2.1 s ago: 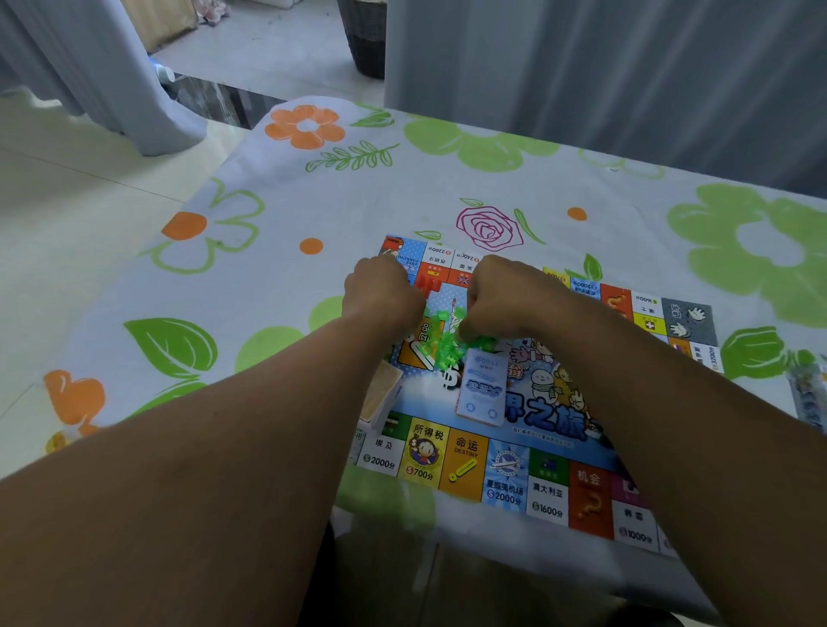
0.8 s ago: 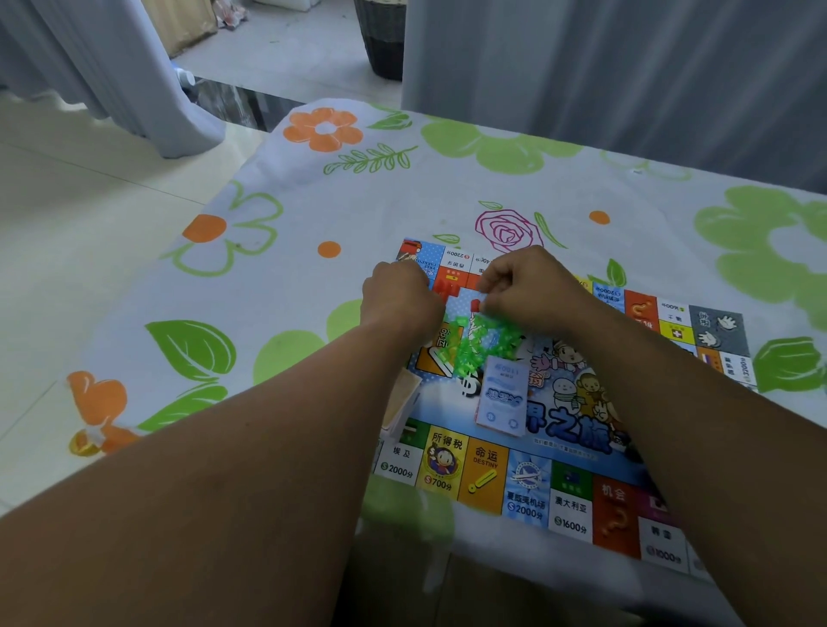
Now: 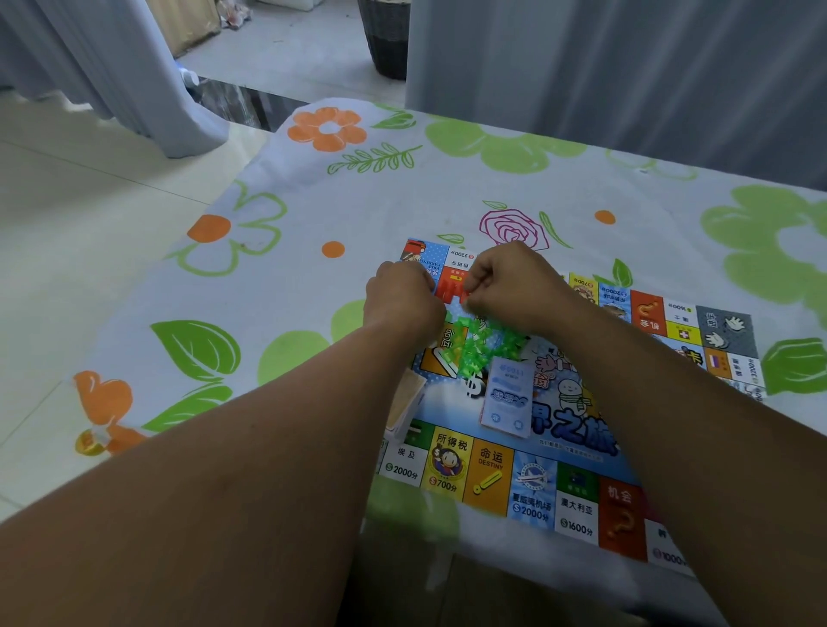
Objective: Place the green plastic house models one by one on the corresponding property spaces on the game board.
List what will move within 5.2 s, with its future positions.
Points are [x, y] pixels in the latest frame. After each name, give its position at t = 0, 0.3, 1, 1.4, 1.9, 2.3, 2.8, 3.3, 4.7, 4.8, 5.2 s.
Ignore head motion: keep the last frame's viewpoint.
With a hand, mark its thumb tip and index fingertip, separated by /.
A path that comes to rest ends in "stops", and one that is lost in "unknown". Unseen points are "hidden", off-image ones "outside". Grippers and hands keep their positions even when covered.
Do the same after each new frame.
right hand: [469, 304]/[467, 298] [469, 308]/[467, 287] [449, 306]/[465, 295] [444, 308]/[464, 296] [479, 315]/[464, 302] [469, 320]/[462, 319] [489, 286]/[492, 288] [487, 306]/[482, 298] [497, 329]/[485, 319] [497, 327]/[486, 320] [481, 310]/[485, 303]

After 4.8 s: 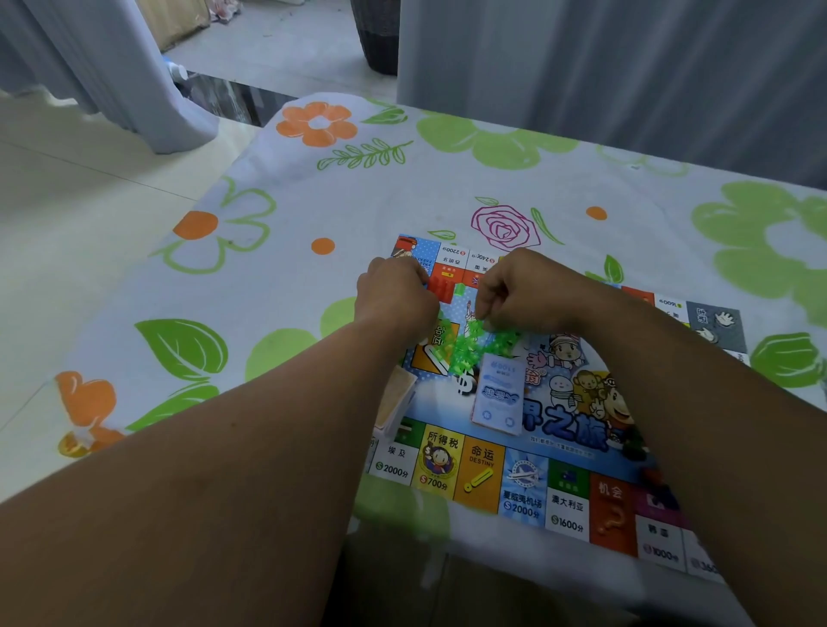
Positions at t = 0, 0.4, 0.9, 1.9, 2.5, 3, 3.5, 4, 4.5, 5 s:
small green plastic house: [487, 324] [475, 312] [487, 299] [463, 298] stops
small green plastic house: hidden hidden hidden hidden hidden hidden hidden [491, 317] [494, 298] [470, 293]
left hand: [420, 295]/[425, 276] [420, 295]/[424, 276] [419, 296]/[426, 278] [439, 298]/[425, 280] [442, 297]/[426, 279] [440, 295]/[426, 279] [441, 298]/[427, 280] [430, 297]/[423, 283] stops
right hand: [489, 324]/[478, 317] [472, 307]/[476, 300] [483, 292]/[490, 297] [463, 311]/[466, 285] [459, 308]/[464, 291] [456, 307]/[463, 290] [485, 294]/[483, 281] [490, 313]/[496, 314] [490, 285]/[497, 296] [472, 299]/[474, 291]

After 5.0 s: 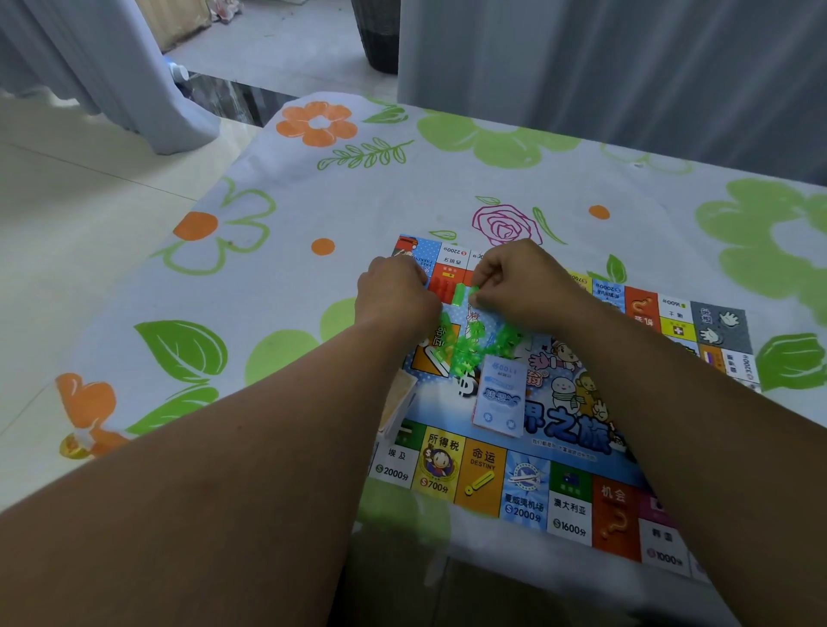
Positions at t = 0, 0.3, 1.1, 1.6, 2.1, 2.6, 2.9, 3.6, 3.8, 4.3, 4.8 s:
right hand: [473, 299]/[475, 291] [475, 294]/[472, 288] [465, 298]/[473, 290] [483, 294]/[476, 290] [483, 295]/[480, 286] [472, 296]/[476, 289] [486, 294]/[481, 286] [477, 329]/[478, 325] [478, 322]/[481, 325] [499, 314]/[516, 319] [504, 316]/[513, 311]

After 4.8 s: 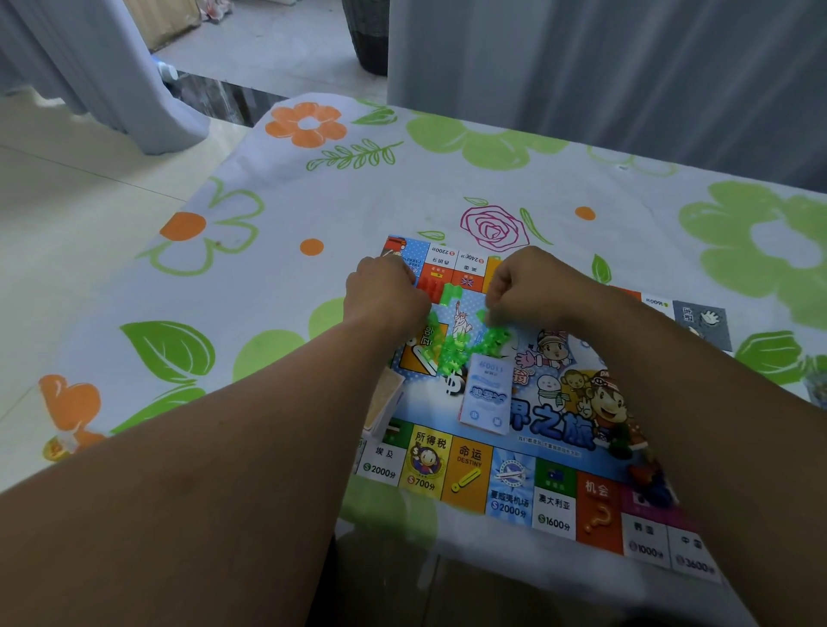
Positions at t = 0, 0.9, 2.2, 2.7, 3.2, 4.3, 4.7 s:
small green plastic house: [483, 315] [459, 302] stops
small green plastic house: hidden hidden [488, 332] [483, 301] [473, 297] [466, 293] [466, 293]
right hand: [491, 315]/[500, 311] [464, 305]/[484, 309] [483, 328]/[502, 325] [488, 295]/[503, 300] [478, 304]/[477, 295] [506, 299]/[503, 299] [492, 329]/[514, 332]

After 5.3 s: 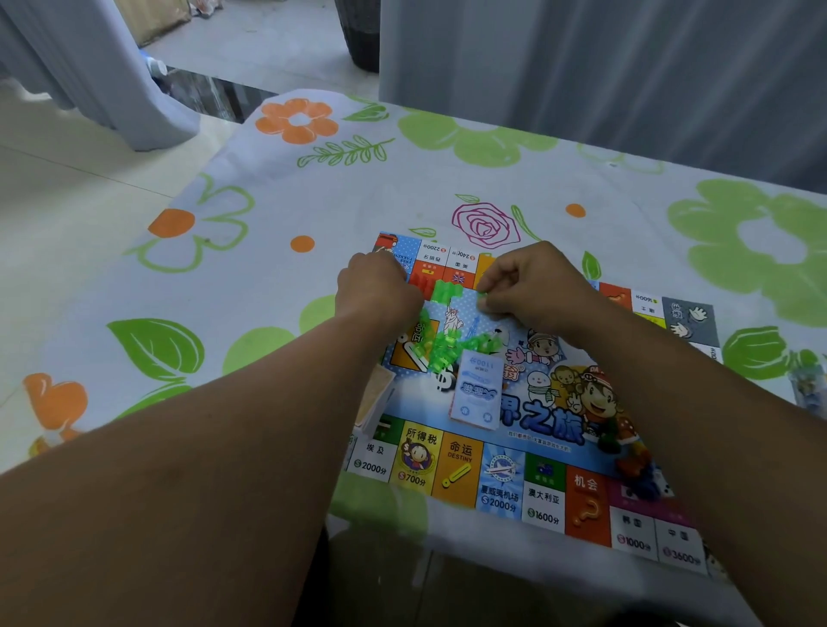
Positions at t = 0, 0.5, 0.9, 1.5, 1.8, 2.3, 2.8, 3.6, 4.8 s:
small green plastic house: [482, 301] [482, 310] [468, 294] stops
small green plastic house: hidden hidden hidden hidden hidden [500, 344] [490, 312] [477, 296] [474, 294]
right hand: [483, 304]/[483, 297] [478, 308]/[480, 294] [468, 296]/[470, 291] [482, 295]/[473, 289] [504, 336]/[493, 329] [500, 349]/[501, 340] [488, 317]/[495, 302] [492, 292]/[477, 289] [498, 318]/[479, 313]

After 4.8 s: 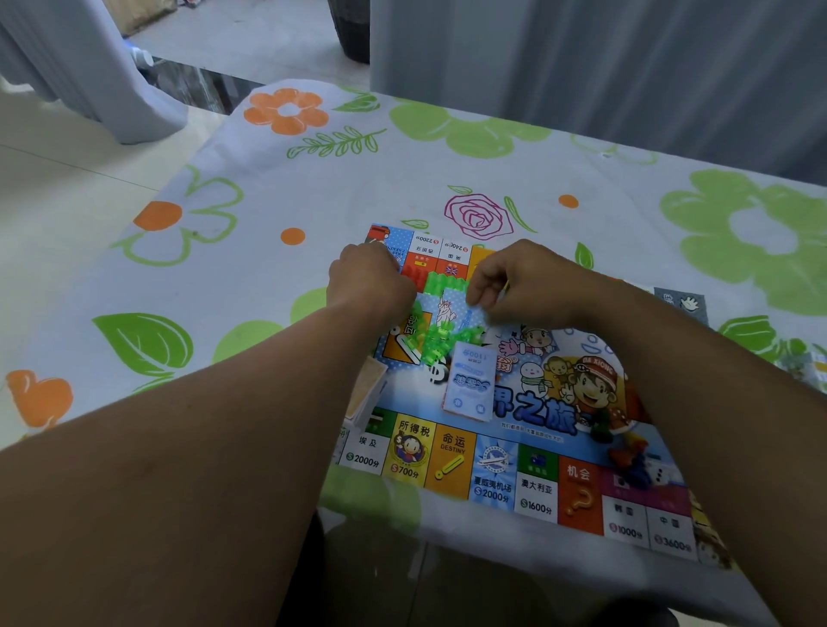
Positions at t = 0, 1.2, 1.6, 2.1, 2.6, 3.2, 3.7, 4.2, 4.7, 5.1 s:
small green plastic house: hidden [485, 304] [477, 290] [476, 288] [476, 287] hidden hidden [477, 289] stops
small green plastic house: hidden hidden hidden hidden hidden [412, 307] [454, 301] [494, 296] [507, 282] [492, 293]
left hand: [400, 284]/[392, 268] [399, 280]/[392, 267] [399, 282]/[394, 267] [399, 281]/[392, 265] [399, 283]/[393, 267] [397, 288]/[391, 270] [388, 266]/[388, 264] [393, 270]/[389, 264] stops
right hand: [491, 309]/[472, 305] [494, 307]/[482, 300] [485, 289]/[475, 280] [483, 290]/[473, 281] [477, 293]/[471, 282] [403, 300]/[413, 297] [440, 296]/[447, 299] [496, 292]/[502, 291] [515, 284]/[506, 278] [495, 289]/[503, 295]

